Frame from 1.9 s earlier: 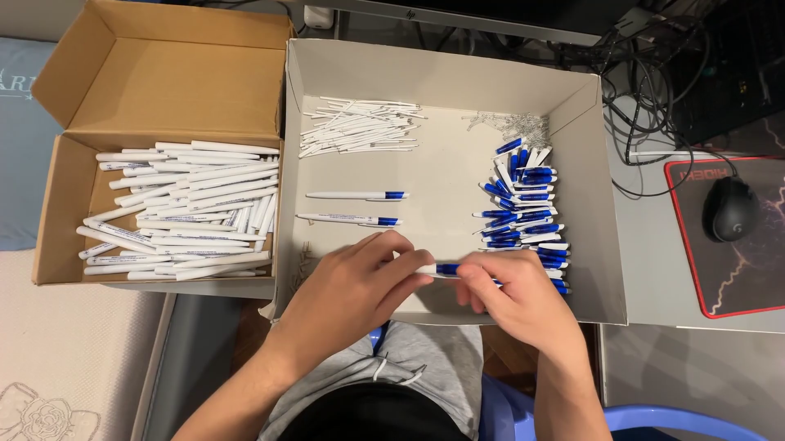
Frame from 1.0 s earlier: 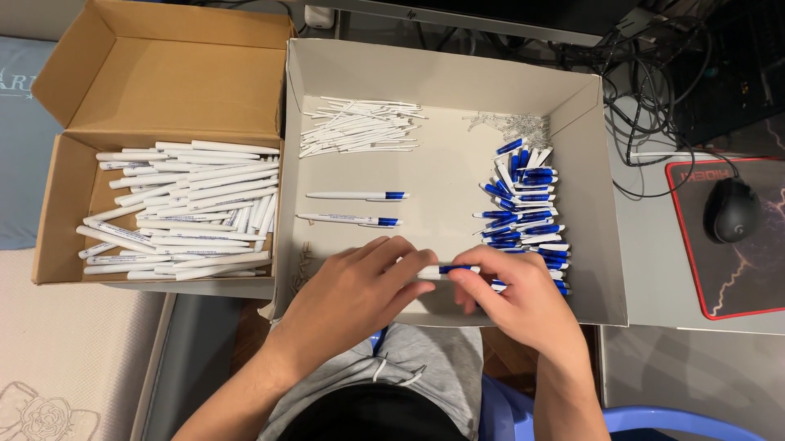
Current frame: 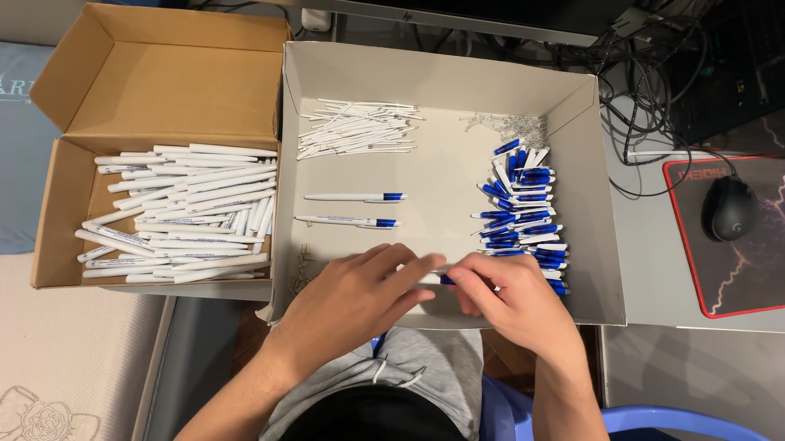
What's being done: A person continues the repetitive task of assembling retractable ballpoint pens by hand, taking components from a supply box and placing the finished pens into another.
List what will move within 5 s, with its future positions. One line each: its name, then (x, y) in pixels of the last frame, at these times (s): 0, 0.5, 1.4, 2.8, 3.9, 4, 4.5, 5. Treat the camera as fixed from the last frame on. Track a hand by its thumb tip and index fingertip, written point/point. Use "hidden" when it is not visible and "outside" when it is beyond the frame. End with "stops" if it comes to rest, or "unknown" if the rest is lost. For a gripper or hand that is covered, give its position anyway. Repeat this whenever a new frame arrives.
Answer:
assembled white pen with blue top: (411, 278) (412, 279) (410, 280) (428, 270) (385, 221) (385, 220) (384, 223) (368, 224)
assembled white pen with blue top: (347, 220) (347, 220) (347, 220) (347, 220) (347, 220) (347, 220) (347, 220) (364, 226)
left hand: (430, 295)/(435, 260) (429, 292)/(424, 267) (422, 288)/(418, 272) (406, 277)/(416, 258) (354, 215)/(354, 212) (353, 214)/(354, 212) (350, 233)/(370, 186) (345, 221)/(362, 195)
right hand: (453, 269)/(466, 305) (453, 276)/(462, 303) (446, 280)/(447, 288) (509, 247)/(474, 244) (489, 262)/(480, 253) (489, 262)/(481, 254) (497, 267)/(480, 257) (453, 299)/(444, 288)

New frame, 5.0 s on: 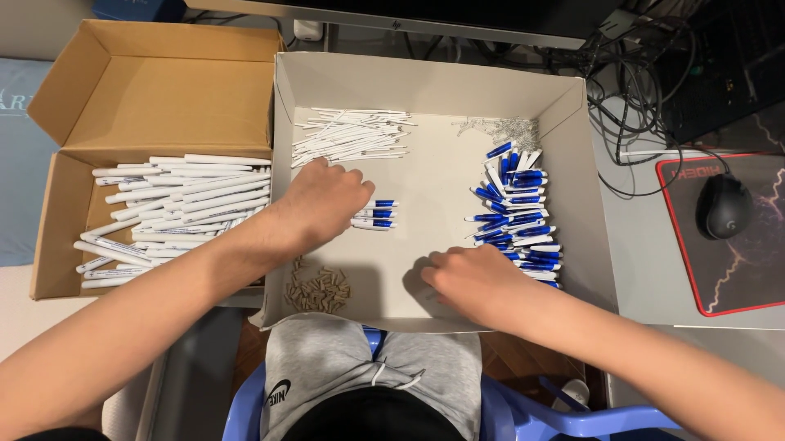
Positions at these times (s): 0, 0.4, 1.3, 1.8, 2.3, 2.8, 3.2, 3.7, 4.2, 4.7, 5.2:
assembled white pen with blue top: (352, 213) (330, 205) stops
assembled white pen with blue top: (356, 222) (336, 213) stops
small metal spring: hidden hidden (455, 239) (440, 261) (397, 272) (389, 272) stops
left hand: (341, 219)/(357, 194) (328, 206)/(341, 184) (335, 231)/(326, 227) (433, 253)/(420, 256) (385, 255)/(373, 259) (388, 263)/(379, 259) (220, 184)/(206, 194) (205, 215)/(199, 204) (196, 211)/(199, 207) (195, 216)/(197, 210) (248, 204)/(241, 192)
right hand: (448, 294)/(439, 284) (446, 286)/(439, 279) (471, 243)/(463, 242) (448, 261)/(453, 264) (493, 186)/(487, 183) (516, 169)/(514, 171) (531, 166)/(526, 172) (509, 154)/(510, 164) (401, 152)/(399, 151) (393, 147)/(396, 149) (393, 152)/(399, 154)

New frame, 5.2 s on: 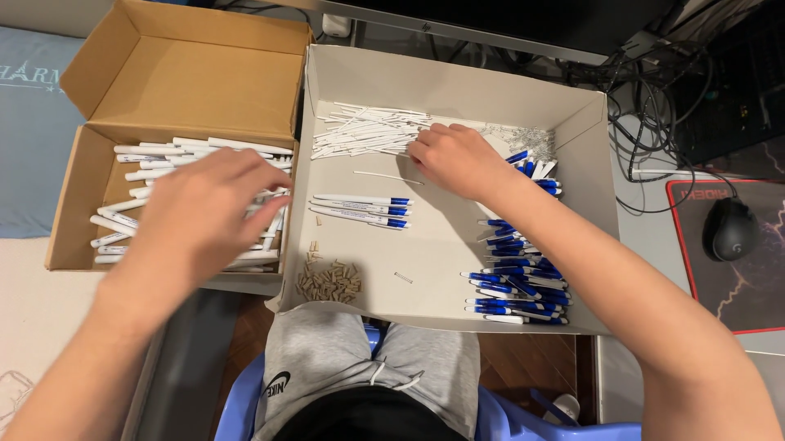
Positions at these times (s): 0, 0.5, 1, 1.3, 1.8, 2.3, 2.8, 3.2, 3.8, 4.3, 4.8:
thin white ink refill: (399, 149) (426, 139) (420, 223) (400, 222) (402, 227) (399, 224) (397, 224) (397, 224) (403, 227) (411, 232) (412, 248)
small metal spring: hidden hidden hidden hidden hidden hidden (497, 118) (507, 103) (458, 213) (455, 220) (435, 245)
left hand: (283, 199)/(277, 186) (360, 199)/(360, 180) (397, 234)/(396, 235) (383, 234)/(391, 235) (382, 237)/(388, 242) (378, 236)/(382, 241) (377, 234)/(381, 239) (376, 233)/(372, 244) (384, 235)/(384, 245) (385, 238)/(391, 245) (390, 249)/(407, 256)
right hand: (419, 158)/(424, 160) (450, 146)/(448, 145) (475, 175)/(467, 170) (516, 136)/(513, 133) (491, 131)/(494, 135) (496, 122)/(502, 128) (508, 116)/(509, 118) (515, 106)/(510, 104) (466, 216)/(460, 212) (456, 223)/(451, 220) (440, 244)/(434, 249)

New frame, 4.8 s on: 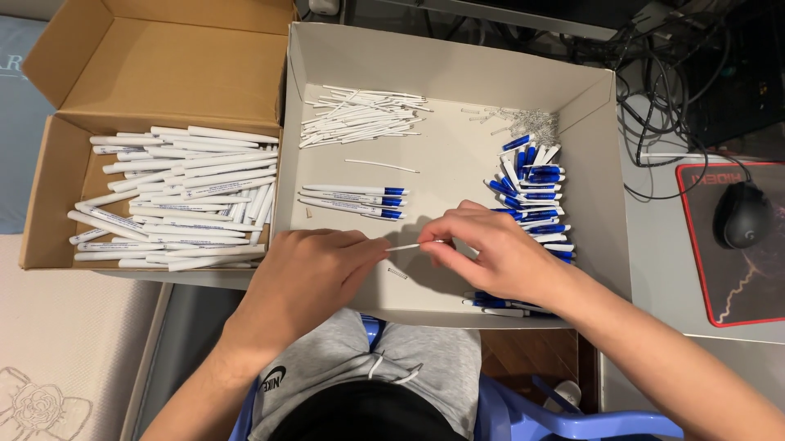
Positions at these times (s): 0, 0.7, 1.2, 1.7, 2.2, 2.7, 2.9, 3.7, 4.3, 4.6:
thin white ink refill: (399, 249) (439, 227) (499, 176) (498, 192) (494, 197) (493, 197) (496, 195) (449, 249) hidden hidden
small metal spring: (423, 245) hidden hidden (464, 178) (462, 187) (460, 188) (463, 184) hidden hidden hidden
white pen barrel: hidden hidden hidden hidden (215, 157) (208, 143) (133, 121) (375, 257) (390, 232) (370, 207)
left hand: (375, 250)/(393, 257) (389, 266)/(397, 225) (383, 260)/(387, 254) (230, 148)/(236, 145) (224, 168)/(221, 153) (211, 146)/(201, 139) (151, 129)/(133, 123) (373, 272)/(377, 252) (386, 250)/(392, 226) (371, 237)/(369, 199)
right hand: (428, 243)/(422, 248) (459, 205)/(442, 211) (486, 164)/(467, 169) (479, 188)/(471, 184) (479, 199)/(480, 199) (478, 201)/(475, 198) (479, 195)/(475, 194) (463, 247)/(454, 237) (543, 172)/(522, 148) (497, 179)/(500, 170)

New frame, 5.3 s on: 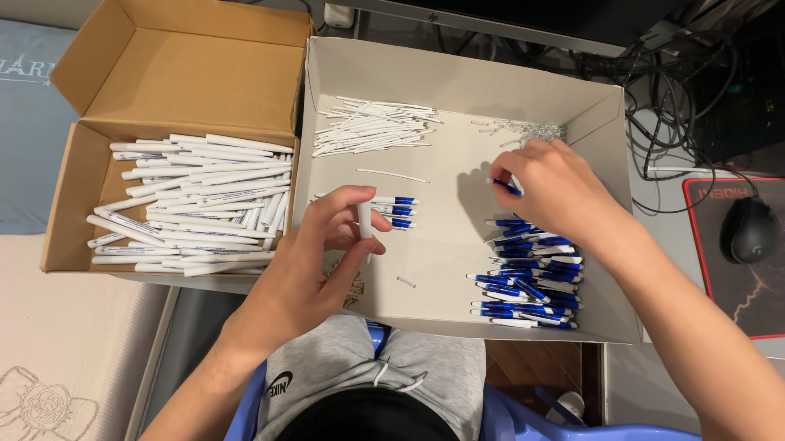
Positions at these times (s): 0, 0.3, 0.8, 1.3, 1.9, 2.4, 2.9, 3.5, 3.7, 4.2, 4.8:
white pen barrel: (364, 220) (364, 222) (363, 222) (358, 221) (387, 257) (395, 275) (387, 268) (381, 269) (384, 274) stops
blue pen top with white clip: (508, 187) (459, 222) hidden hidden (484, 272) (476, 279) (483, 265) (480, 272) (471, 275) (452, 286) (449, 289)
left hand: (369, 248)/(373, 195) (370, 247)/(367, 196) (369, 246)/(365, 195) (364, 245)/(357, 193) (388, 278)/(399, 284) (425, 298)/(403, 296) (422, 291)/(397, 292) (414, 281)/(392, 293) (421, 284)/(394, 297) (425, 289)/(395, 298) (431, 294)/(398, 304)
right hand: (499, 187)/(502, 181) (447, 228)/(436, 222) (376, 272)/(396, 278) (379, 263)/(383, 256) (447, 281)/(446, 279) (442, 291)/(442, 287) (474, 274)/(455, 257) (486, 273)/(483, 263) (477, 282)/(458, 266) (460, 295)/(439, 282) (453, 302)/(433, 287)

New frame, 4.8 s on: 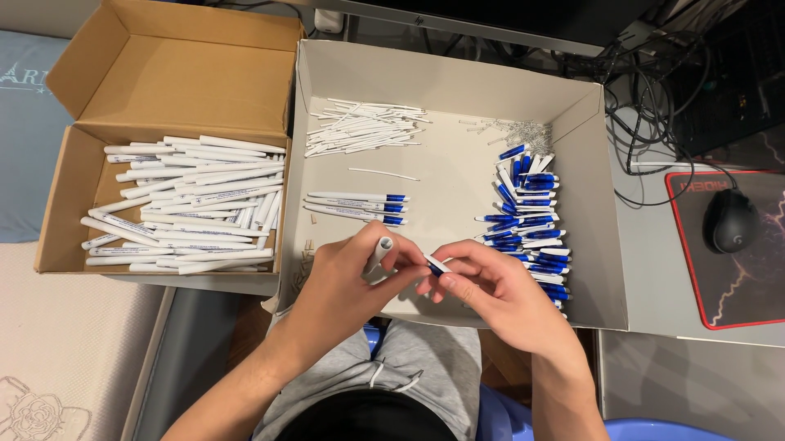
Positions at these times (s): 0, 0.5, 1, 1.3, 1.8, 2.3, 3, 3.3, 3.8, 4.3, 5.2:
white pen barrel: (379, 252) (379, 245) (401, 252) (397, 251) (396, 251) (397, 254) (399, 255) (408, 257) (410, 258) (420, 262) (418, 264)
blue pen top with white clip: (438, 267) (459, 247) (472, 239) (463, 246) (458, 249) (458, 250) (453, 255) (450, 258) (452, 258) stops
left hand: (420, 269)/(388, 276) (419, 261)/(383, 268) (413, 260)/(428, 241) (413, 258)/(425, 240) (411, 261)/(423, 245) (410, 263)/(424, 248) (412, 264)/(424, 250) (416, 264)/(431, 246) (413, 262)/(421, 253) (418, 265)/(427, 256) (423, 274)/(427, 257)
right hand: (442, 279)/(422, 265) (464, 256)/(446, 244) (480, 246)/(468, 228) (468, 256)/(461, 238) (463, 258)/(455, 242) (461, 261)/(452, 242) (454, 263)/(444, 246) (451, 262)/(439, 249) (450, 269)/(438, 242) (457, 257)/(438, 273) (452, 267)/(439, 263)

